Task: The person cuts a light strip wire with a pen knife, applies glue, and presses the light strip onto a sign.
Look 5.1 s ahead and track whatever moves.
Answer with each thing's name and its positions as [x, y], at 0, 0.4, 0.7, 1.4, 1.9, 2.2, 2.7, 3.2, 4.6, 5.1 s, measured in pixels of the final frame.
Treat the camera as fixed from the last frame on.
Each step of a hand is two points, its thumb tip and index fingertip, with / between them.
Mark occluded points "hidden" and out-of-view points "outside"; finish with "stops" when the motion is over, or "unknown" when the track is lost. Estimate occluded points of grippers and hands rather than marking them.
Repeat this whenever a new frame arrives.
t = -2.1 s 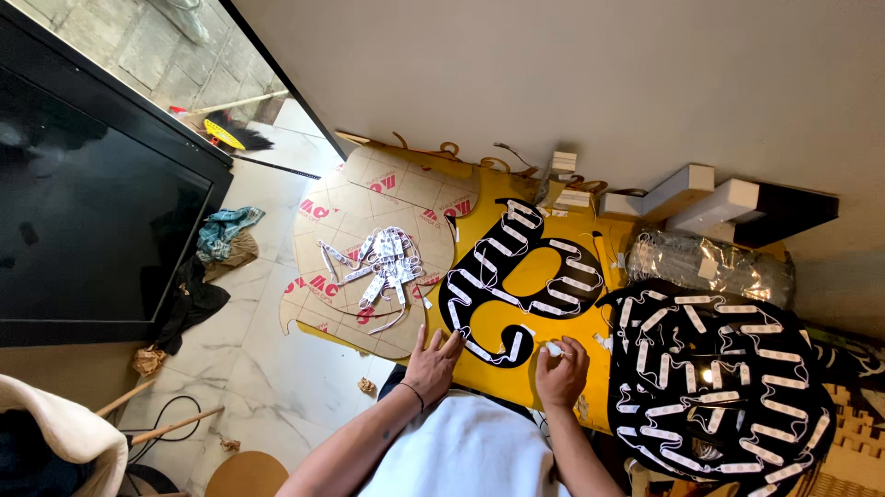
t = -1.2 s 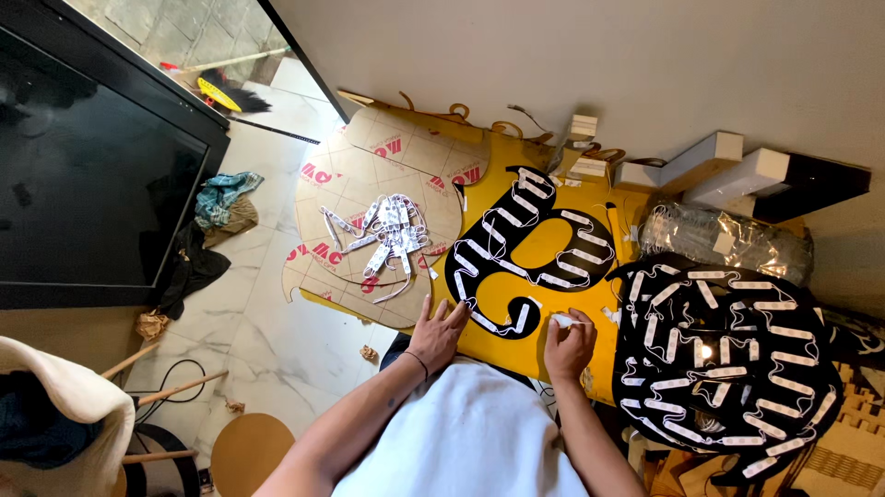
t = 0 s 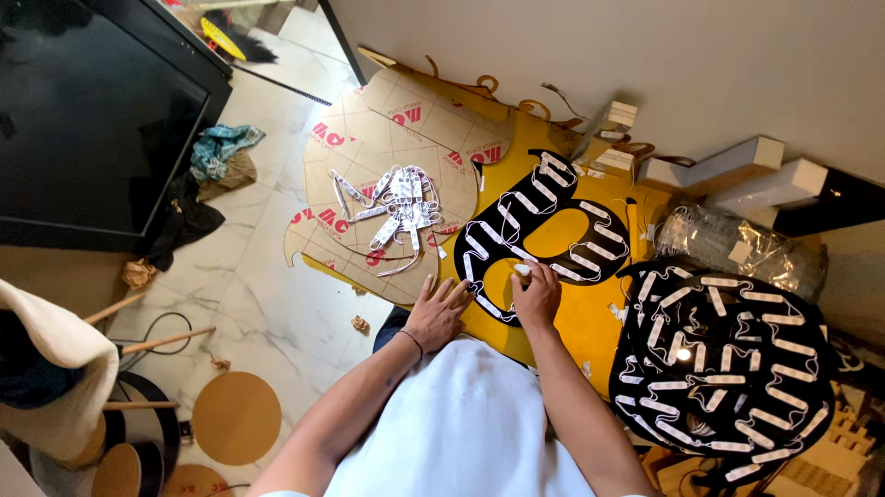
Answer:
left hand: [463, 327]/[472, 298] [464, 327]/[472, 297] [462, 327]/[473, 296] [462, 331]/[473, 298] [461, 332]/[473, 297] [460, 332]/[472, 296] [462, 330]/[471, 297] [466, 318]/[469, 293] [470, 315]/[475, 288] [457, 309]/[474, 289]
right hand: [514, 277]/[525, 261] [488, 295]/[487, 283] [483, 292]/[481, 282] [475, 291]/[476, 286] [477, 286]/[477, 282] [477, 282]/[476, 281] [474, 281]/[477, 278] [475, 279]/[481, 276] [477, 278]/[484, 282] [478, 315]/[477, 309]

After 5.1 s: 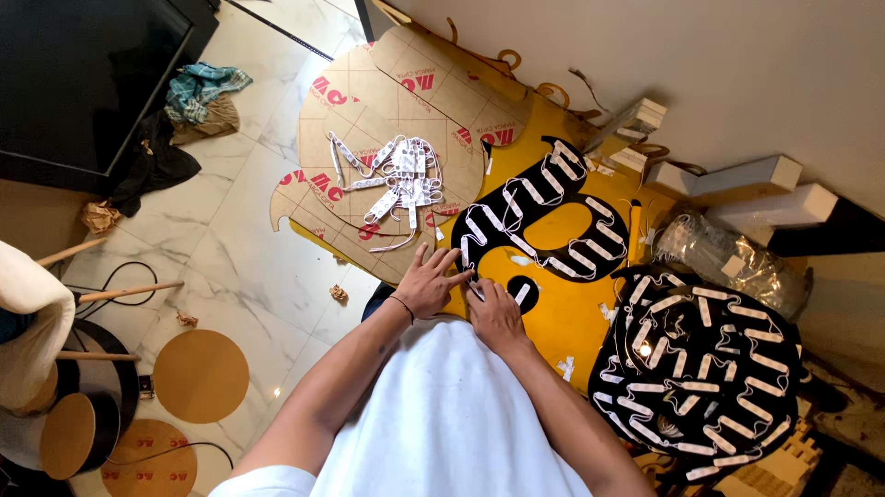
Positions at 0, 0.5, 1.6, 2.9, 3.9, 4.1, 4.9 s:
small white glue bottle: [520, 260] [520, 260] [513, 290] [517, 280] [480, 277] stops
right hand: [470, 302]/[470, 295] [499, 298]/[502, 298] [521, 285]/[513, 299] [509, 286]/[508, 284] [468, 280]/[479, 282] [467, 280]/[478, 274] [473, 282]/[480, 269]

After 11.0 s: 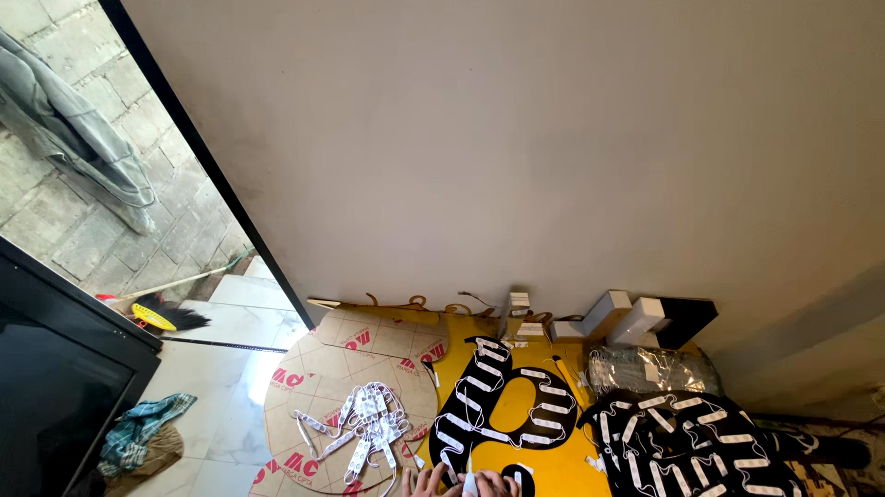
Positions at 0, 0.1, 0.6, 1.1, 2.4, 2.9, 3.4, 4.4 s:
small white glue bottle: [470, 485] [470, 485] [511, 483] outside outside stops
left hand: [469, 487]/[463, 480] outside/[466, 480] [447, 494]/[452, 456] outside/[455, 468] outside/[472, 481] outside/[474, 482] stops
right hand: [459, 487]/[460, 473] [467, 493]/[469, 473] [501, 489]/[500, 475] outside outside outside stops

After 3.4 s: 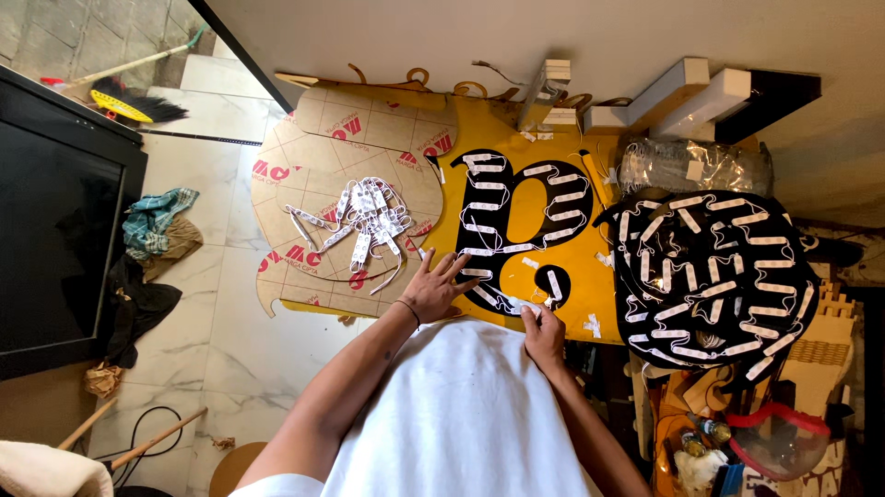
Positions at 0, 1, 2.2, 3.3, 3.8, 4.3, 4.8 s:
small white glue bottle: [523, 306] [523, 305] [499, 291] stops
right hand: [525, 304]/[528, 319] [525, 304]/[526, 315] [490, 295]/[495, 287] stops

